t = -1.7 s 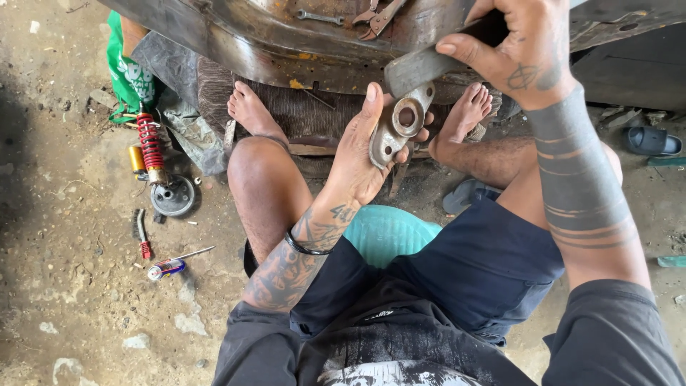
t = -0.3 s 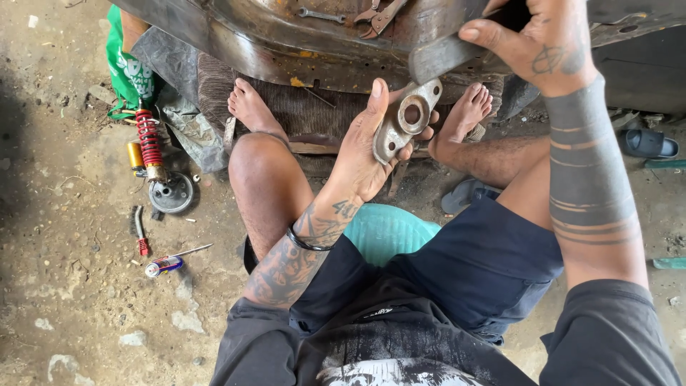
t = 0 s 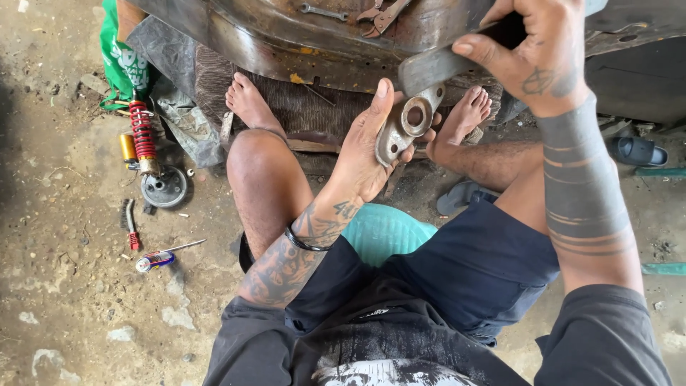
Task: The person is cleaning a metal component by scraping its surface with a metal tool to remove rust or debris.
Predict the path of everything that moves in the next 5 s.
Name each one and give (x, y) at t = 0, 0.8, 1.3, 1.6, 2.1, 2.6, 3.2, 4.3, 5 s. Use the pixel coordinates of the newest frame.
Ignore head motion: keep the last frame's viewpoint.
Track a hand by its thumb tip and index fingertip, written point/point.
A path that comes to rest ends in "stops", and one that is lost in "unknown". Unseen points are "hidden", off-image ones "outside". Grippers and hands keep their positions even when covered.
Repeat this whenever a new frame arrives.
flat gray metal bar: (447, 62) (461, 50) (463, 49) (462, 48) (476, 43) (471, 52) (465, 56) (481, 42) (460, 51)
left hand: (384, 86)/(428, 102) (383, 83)/(429, 91) (383, 84)/(430, 91) (381, 85)/(427, 88) (387, 86)/(428, 88) (389, 85)/(427, 99) (392, 87)/(433, 103) (390, 84)/(427, 85) (390, 87)/(424, 96)
right hand: (452, 42)/(488, 28) (462, 25)/(494, 20) (469, 28)/(505, 12) (467, 26)/(502, 11) (477, 20)/(512, 9) (473, 29)/(511, 11) (469, 33)/(498, 14) (483, 19)/(513, 6) (463, 25)/(494, 16)

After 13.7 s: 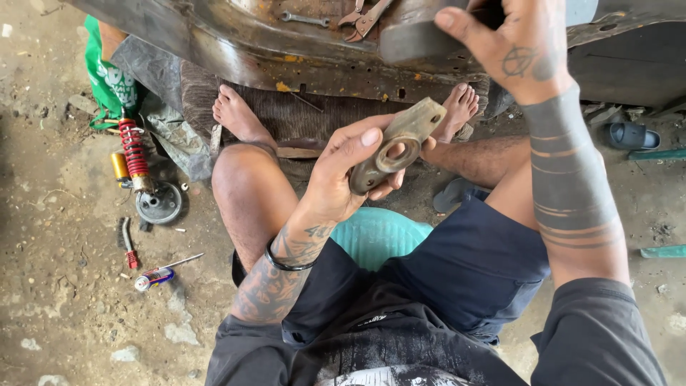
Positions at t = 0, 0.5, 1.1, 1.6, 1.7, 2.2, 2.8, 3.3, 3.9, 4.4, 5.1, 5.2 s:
oval metal flange with holes: (398, 148) (402, 151) (395, 148) (386, 152) (385, 156) (363, 167) (347, 157) (328, 148) (336, 135) (338, 134) (354, 135) (356, 138)
flat gray metal bar: (431, 36) (429, 59) (425, 65) (424, 68) (423, 69) (424, 69) (425, 65) (425, 63) (448, 38) (452, 24) (434, 46) (426, 53)
left hand: (377, 133)/(419, 120) (384, 139)/(425, 121) (374, 125)/(413, 130) (371, 127)/(404, 137) (371, 129)/(409, 136) (355, 132)/(399, 151) (334, 115)/(376, 163) (292, 104)/(363, 145) (314, 90)/(384, 78) (317, 113)/(347, 97) (339, 105)/(368, 110) (335, 113)/(366, 110)
right hand: (438, 18)/(475, 21) (423, 41)/(473, 36) (417, 52)/(465, 37) (416, 52)/(466, 39) (416, 53)/(465, 40) (416, 57)/(467, 45) (415, 53)/(471, 46) (419, 51)/(472, 44) (448, 19)/(486, 22) (460, 5)/(500, 15) (437, 21)/(461, 34) (430, 28)/(455, 40)

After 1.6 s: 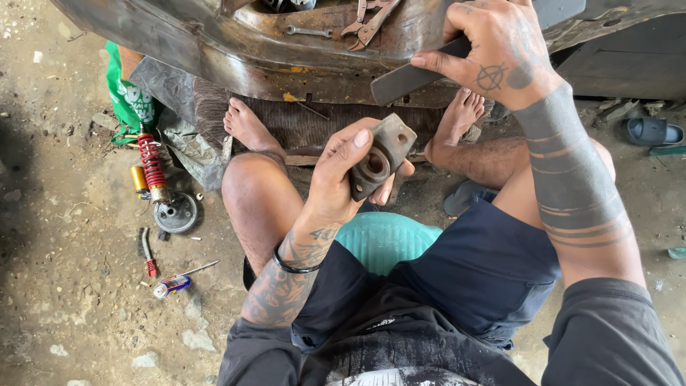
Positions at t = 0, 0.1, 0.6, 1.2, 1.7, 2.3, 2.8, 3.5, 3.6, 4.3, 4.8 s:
oval metal flange with holes: (382, 158) (381, 161) (359, 173) (342, 163) (323, 155) (334, 142) (337, 141) (353, 142) (355, 144) (365, 128) (365, 125)
flat gray metal bar: (421, 74) (420, 74) (422, 74) (422, 71) (422, 69) (444, 43) (448, 29) (428, 53) (421, 59) (418, 81) (415, 77)
left hand: (365, 134)/(399, 142) (366, 135)/(405, 141) (350, 139)/(394, 156) (329, 123)/(371, 168) (288, 115)/(357, 151) (311, 101)/(378, 86) (316, 122)/(344, 105) (337, 113)/(366, 117) (334, 121)/(364, 117) (345, 105)/(364, 104) (347, 121)/(367, 93)
right hand: (412, 59)/(462, 44) (412, 59)/(461, 44) (413, 63)/(463, 49) (412, 60)/(467, 50) (415, 57)/(468, 48) (443, 25)/(482, 25) (455, 10)/(496, 18) (430, 28)/(454, 39) (422, 35)/(449, 45) (412, 65)/(434, 60) (415, 64)/(444, 43)

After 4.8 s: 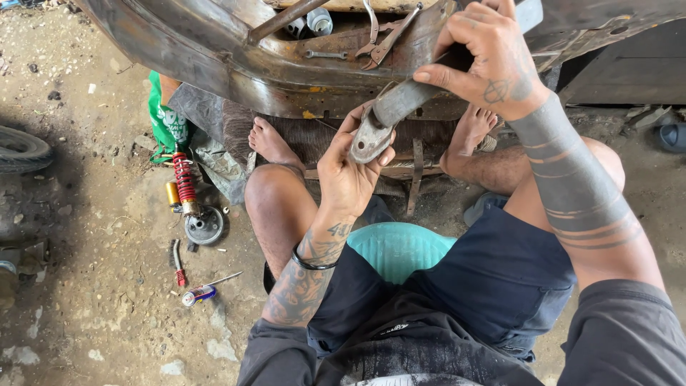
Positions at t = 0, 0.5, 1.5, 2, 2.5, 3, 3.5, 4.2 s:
oval metal flange with holes: (373, 135) (380, 135) (390, 129) (383, 126) (375, 123) (368, 119) (371, 119) (377, 124)
flat gray metal bar: (419, 90) (417, 99) (408, 117) (410, 111) (408, 99) (413, 96) (428, 84) (423, 86)
left hand: (357, 132)/(375, 107) (364, 136)/(381, 101) (379, 141)/(395, 99) (375, 127)/(395, 101) (361, 121)/(382, 94) (363, 125)/(382, 96) (364, 128)/(374, 93) (375, 131)/(381, 94)
right hand: (417, 78)/(445, 58) (424, 103)/(436, 55) (400, 104)/(434, 84) (396, 111)/(439, 64) (418, 75)/(467, 71) (422, 63)/(468, 70) (443, 47)/(477, 54) (442, 52)/(477, 52)

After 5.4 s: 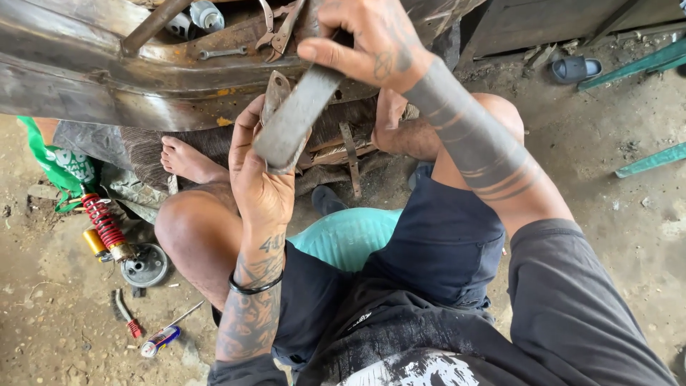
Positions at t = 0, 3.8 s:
oval metal flange with holes: (278, 114) (296, 128)
flat gray metal bar: (310, 94) (323, 75)
left hand: (261, 144)/(262, 102) (277, 141)/(276, 104)
right hand: (303, 50)/(348, 49) (314, 35)/(352, 46)

